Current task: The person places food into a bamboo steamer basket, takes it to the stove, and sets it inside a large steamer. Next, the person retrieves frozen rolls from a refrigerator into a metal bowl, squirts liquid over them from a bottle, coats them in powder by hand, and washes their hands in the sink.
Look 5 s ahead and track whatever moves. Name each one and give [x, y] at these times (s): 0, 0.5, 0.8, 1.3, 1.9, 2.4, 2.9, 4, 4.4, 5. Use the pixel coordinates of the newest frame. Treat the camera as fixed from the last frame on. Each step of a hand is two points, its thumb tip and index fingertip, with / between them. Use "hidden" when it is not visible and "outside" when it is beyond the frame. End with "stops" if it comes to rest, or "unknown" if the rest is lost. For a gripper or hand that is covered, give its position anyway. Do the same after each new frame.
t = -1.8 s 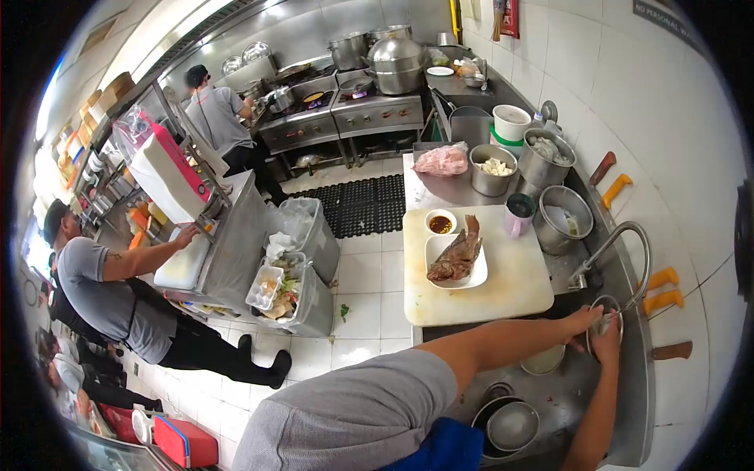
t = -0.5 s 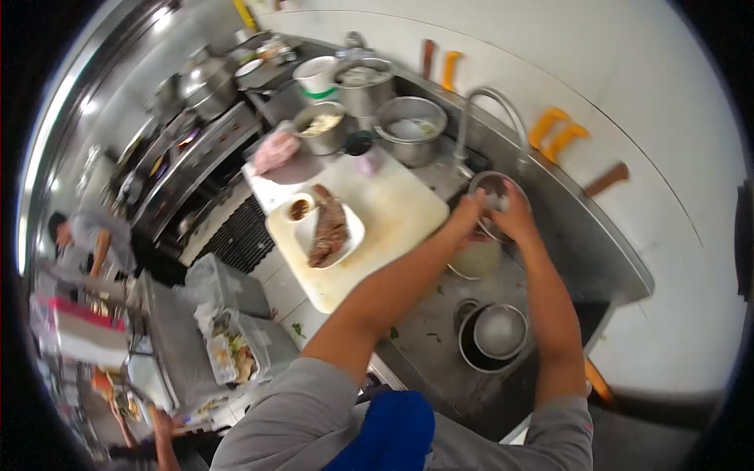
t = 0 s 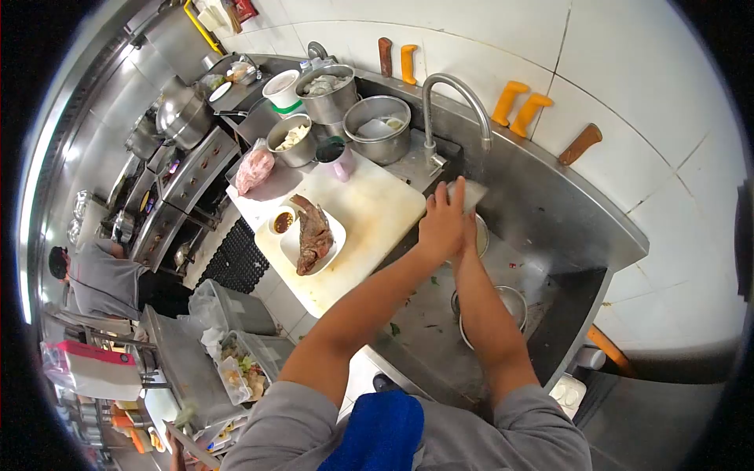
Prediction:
small metal bowl: [467, 195] [431, 212] [411, 278] [398, 257] [437, 261] [288, 454] outside outside outside outside
bunch of white frozen rolls: [446, 222] [424, 259] [410, 281] hidden hidden [289, 454] outside outside outside outside
left hand: [464, 213]/[459, 178] [421, 220]/[411, 204] [384, 277]/[391, 274] [385, 266]/[381, 255] [429, 275]/[415, 251] [276, 464]/[279, 448] outside outside outside outside
right hand: [457, 197]/[449, 187] [438, 202]/[438, 194] [445, 168]/[443, 168] [399, 244]/[401, 225] unknown

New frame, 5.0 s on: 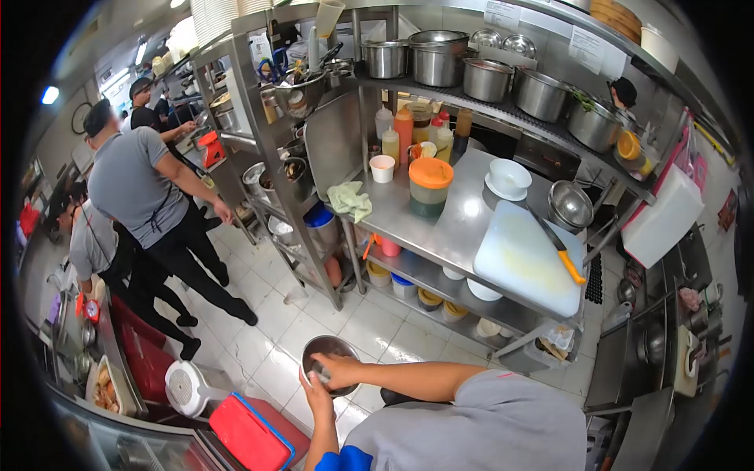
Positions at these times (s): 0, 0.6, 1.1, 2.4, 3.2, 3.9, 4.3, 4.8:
small metal bowl: [331, 364] [321, 320] [310, 294] [235, 245] [215, 178] [224, 197] [235, 212] [238, 218]
bunch of white frozen rolls: [320, 370] [308, 320] [353, 295] [234, 245] [215, 178] [225, 198] [235, 212] [238, 219]
translucent white squeeze bottle: [239, 98] [239, 98] [239, 98] [239, 98] [211, 92] [253, 196] [265, 213] [261, 218]
left hand: [311, 371]/[304, 363] [302, 323]/[298, 314] [294, 293]/[288, 280] [225, 254]/[224, 246] [206, 187]/[204, 184] [209, 200]/[213, 201] [221, 210]/[227, 208] [226, 217]/[232, 213]
right hand: [324, 386]/[314, 352] [311, 334]/[308, 310] [345, 293]/[351, 276] [210, 144]/[218, 122] [204, 110]/[215, 81] [248, 199]/[249, 174] [263, 212]/[256, 192] [257, 214]/[251, 196]

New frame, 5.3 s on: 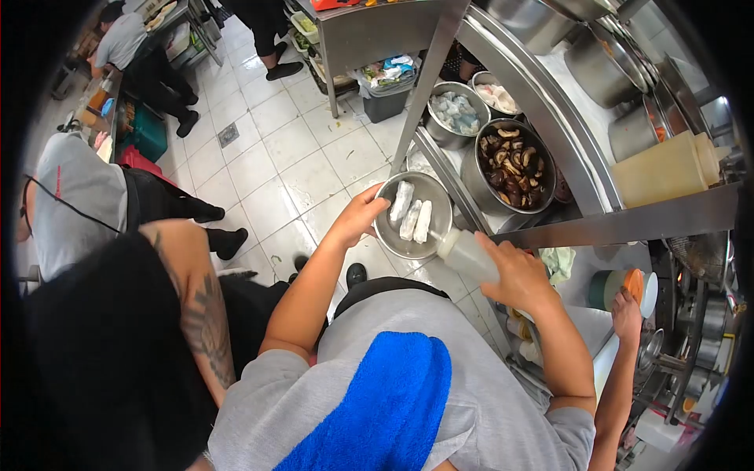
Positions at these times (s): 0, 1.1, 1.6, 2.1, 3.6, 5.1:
small metal bowl: [412, 215] [369, 165] [357, 154] [373, 172] [362, 176] [353, 191]
bunch of white frozen rolls: [411, 214] [369, 164] [356, 154] [354, 171] [370, 174] hidden
translucent white squeeze bottle: [474, 258] [688, 100] [642, 86] [642, 86] hidden hidden
left hand: [386, 200]/[395, 184] [338, 166]/[346, 147] [328, 164]/[330, 139] [346, 173]/[347, 159] [345, 167]/[347, 163] [335, 195]/[334, 184]

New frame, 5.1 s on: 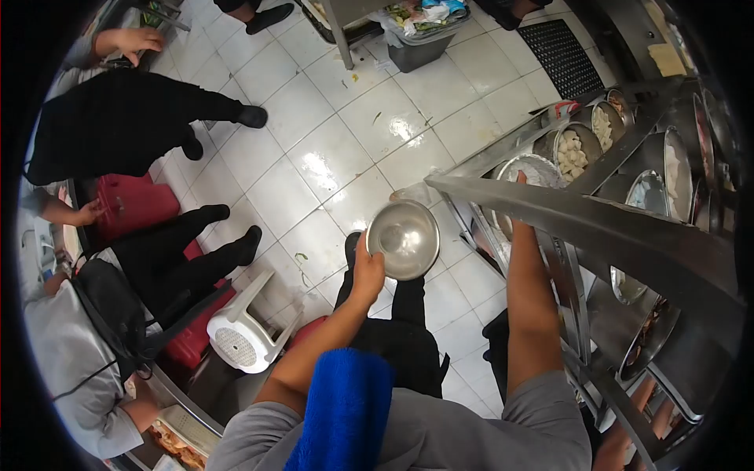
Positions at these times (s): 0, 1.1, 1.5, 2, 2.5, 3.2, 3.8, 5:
small metal bowl: [403, 239] [409, 260] [431, 280] [433, 276] [428, 266] [421, 279] [417, 285] [407, 286]
left hand: [376, 250]/[371, 226] [383, 275]/[379, 250] [406, 296]/[400, 271] [409, 291]/[401, 264] [403, 282]/[393, 253] [398, 295]/[392, 268] [393, 300]/[386, 275] [383, 292]/[370, 267]
right hand: [511, 179]/[520, 173] [499, 200]/[509, 190] [493, 194]/[506, 180] [493, 211]/[511, 189] [493, 192]/[503, 172] [490, 203]/[504, 189] [502, 182]/[509, 176] [501, 208]/[514, 189]

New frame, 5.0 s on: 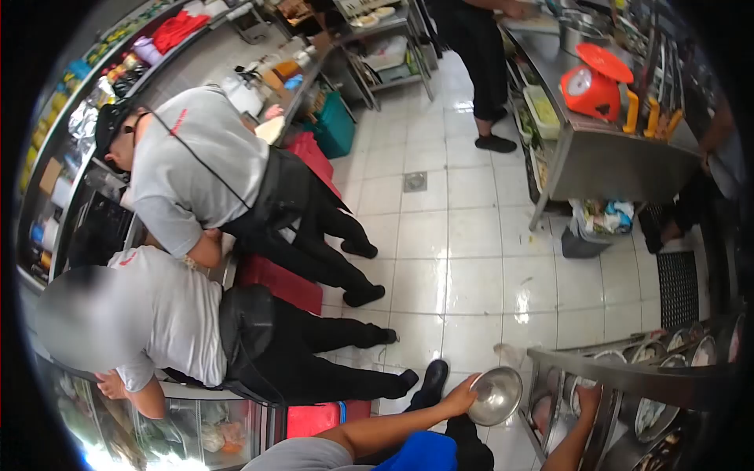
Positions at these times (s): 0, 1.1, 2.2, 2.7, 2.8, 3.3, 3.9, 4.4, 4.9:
small metal bowl: [494, 396] [487, 399] [526, 421] outside outside hidden hidden hidden hidden
bunch of white frozen rolls: hidden hidden [558, 432] outside outside hidden hidden hidden hidden
left hand: [476, 389]/[480, 368] [468, 391]/[473, 370] [512, 415]/[523, 397] outside outside outside unknown
right hand: [578, 383]/[593, 375] [582, 367]/[592, 364] [564, 430]/[579, 427] outside outside unknown

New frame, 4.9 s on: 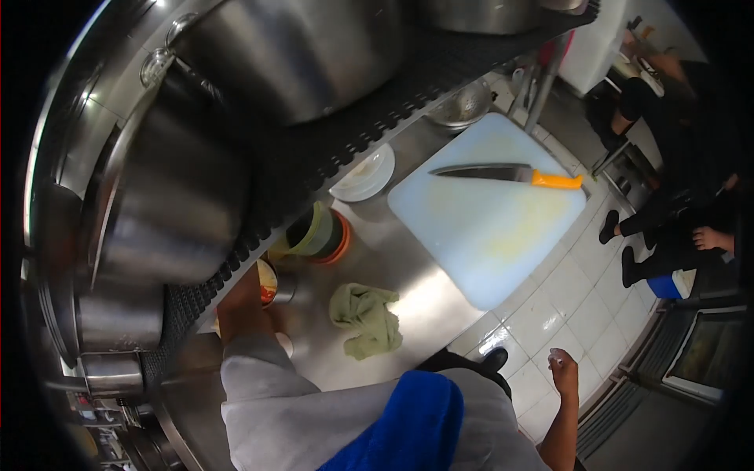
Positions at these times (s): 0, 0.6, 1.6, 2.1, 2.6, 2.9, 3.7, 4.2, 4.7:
left hand: [231, 183]/[240, 185] [247, 223]/[242, 225] [628, 140]/[624, 138] [614, 105]/[608, 104] [593, 75]/[588, 75] [545, 47]/[540, 49] [499, 35]/[495, 39] [508, 81]/[510, 88] [456, 44]/[459, 49]
right hand: [553, 357]/[554, 349] [611, 347]/[611, 341] [659, 223]/[654, 223] [622, 108]/[618, 108] [569, 45]/[564, 46] [535, 32]/[531, 33] [501, 35]/[499, 39] [492, 37]/[492, 40] [474, 20]/[473, 24]

